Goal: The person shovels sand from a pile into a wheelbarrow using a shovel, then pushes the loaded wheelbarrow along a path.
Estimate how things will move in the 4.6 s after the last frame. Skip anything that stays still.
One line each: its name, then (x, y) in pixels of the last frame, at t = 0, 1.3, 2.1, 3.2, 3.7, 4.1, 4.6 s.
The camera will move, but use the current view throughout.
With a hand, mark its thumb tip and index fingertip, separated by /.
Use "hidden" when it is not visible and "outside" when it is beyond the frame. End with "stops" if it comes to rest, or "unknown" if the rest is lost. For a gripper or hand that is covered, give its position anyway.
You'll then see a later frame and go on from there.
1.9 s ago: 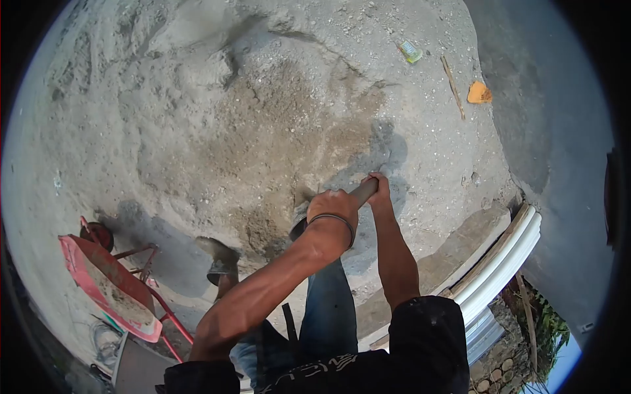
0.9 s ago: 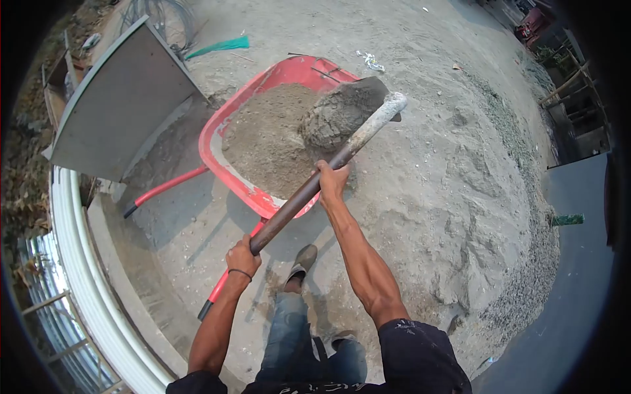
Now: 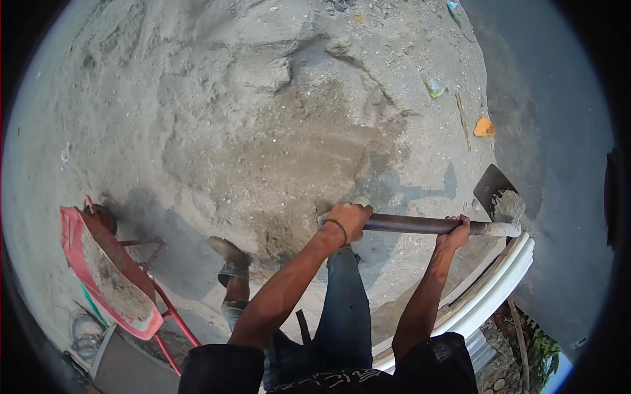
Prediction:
wooden-handled shovel (hoe): (439, 227) (109, 372) (243, 270) (292, 194) (113, 375) (102, 361) (187, 315)
left hand: (351, 229)/(357, 219) outside (218, 349)/(212, 343) (242, 261)/(236, 249) outside (167, 388)/(164, 387) (196, 367)/(191, 361)
right hand: (457, 215)/(457, 217) (99, 344)/(99, 343) (244, 258)/(246, 257) (302, 159)/(304, 160) (104, 331)/(103, 329) (104, 365)/(102, 360) (186, 293)/(187, 290)

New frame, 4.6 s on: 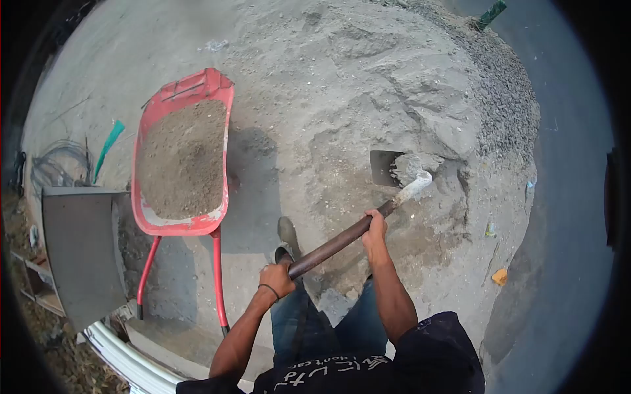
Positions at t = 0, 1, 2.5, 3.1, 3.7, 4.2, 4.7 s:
wooden-handled shovel (hoe): (367, 223) (405, 218) (418, 239) (395, 191) (293, 165) (194, 143) (434, 267)
left hand: (289, 277)/(288, 269) (399, 219)/(396, 215) (361, 250)/(363, 245) (378, 182)/(379, 181) (216, 185)/(220, 179) (138, 238)/(136, 227) (383, 263)/(386, 257)
right hand: (370, 211)/(370, 211) (401, 215)/(401, 216) (426, 234)/(425, 234) (399, 193)/(399, 195) (312, 151)/(314, 153) (194, 134)/(197, 133) (440, 260)/(439, 261)

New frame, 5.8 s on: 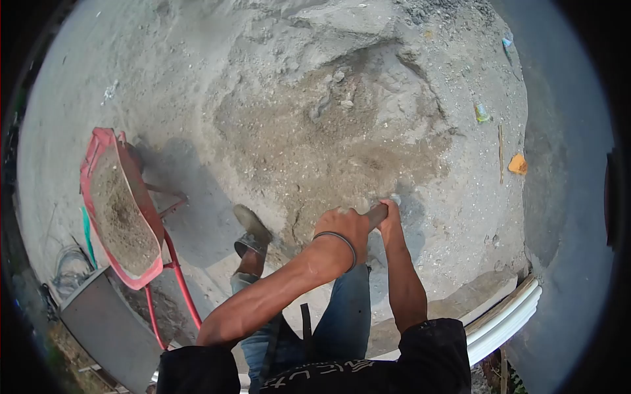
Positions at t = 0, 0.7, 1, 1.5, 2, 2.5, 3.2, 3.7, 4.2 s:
wooden-handled shovel (hoe): (378, 213) (112, 225) (164, 183) (416, 257) (316, 202) (244, 208) (168, 229) (357, 224) (405, 205)
left hand: (361, 251)/(347, 229) (103, 357)/(100, 353) (113, 329)/(110, 325) (327, 261)/(329, 253) (293, 210)/(290, 204) (102, 274)/(102, 267) (95, 340)/(92, 332) (275, 350)/(270, 333) outside/(235, 386)
right hand: (380, 199)/(381, 200) (64, 268)/(65, 267) (88, 233)/(92, 227) (429, 244)/(429, 245) (334, 181)/(335, 183) (228, 197)/(232, 198) (112, 256)/(114, 254) (339, 250)/(335, 248) (417, 221)/(425, 208)

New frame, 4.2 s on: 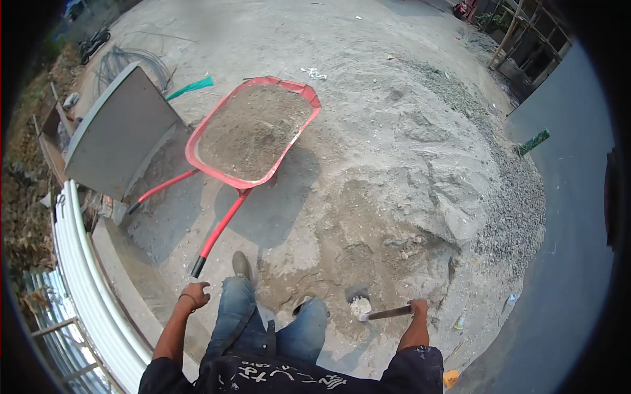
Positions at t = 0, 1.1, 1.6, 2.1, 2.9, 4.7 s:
red wheelbarrow: (252, 134) (186, 126) (210, 111) (256, 80) (281, 10) outside
left hand: (208, 297)/(208, 286) (122, 205)/(118, 194) (129, 200)/(127, 199) (158, 177)/(155, 177) (219, 38)/(216, 39) outside
right hand: (407, 304)/(412, 304) (174, 251)/(176, 259) (186, 232)/(179, 248) (254, 150)/(247, 166) (285, 43)/(287, 44) outside

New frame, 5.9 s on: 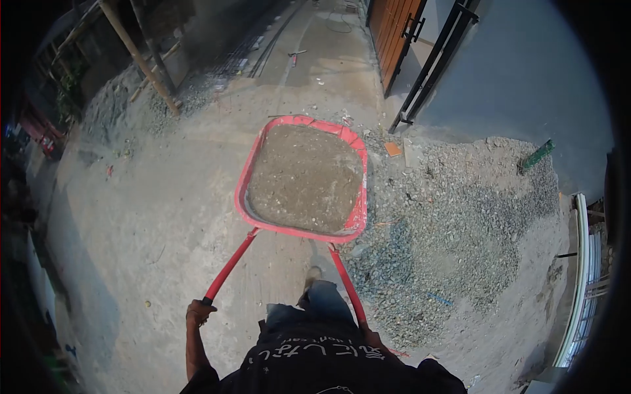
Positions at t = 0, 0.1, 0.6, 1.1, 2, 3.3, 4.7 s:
red wheelbarrow: (303, 182) (311, 169) (319, 134) (324, 119) (323, 88) (322, 49) (331, 24)
left hand: (217, 308)/(210, 312) (221, 301)/(214, 304) (226, 241)/(221, 244) (256, 232)/(249, 235) (266, 181)/(259, 185) (269, 99)/(263, 100) (283, 50)/(278, 50)
right hand: (365, 320)/(366, 337) (373, 313)/(372, 331) (376, 253)/(375, 272) (395, 217)/(398, 234) (392, 189)/(397, 189) (371, 115)/(375, 115) (363, 67)/(366, 67)

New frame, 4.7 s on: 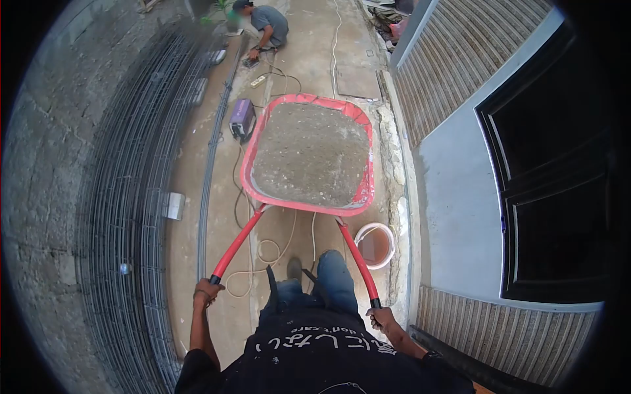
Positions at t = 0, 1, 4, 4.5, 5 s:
red wheelbarrow: (310, 157) (321, 107) hidden (308, 31) (313, 21)
left hand: (223, 293)/(215, 297) (248, 225)/(241, 230) unknown
right hand: (368, 317)/(371, 317) (390, 247)/(395, 247) unknown

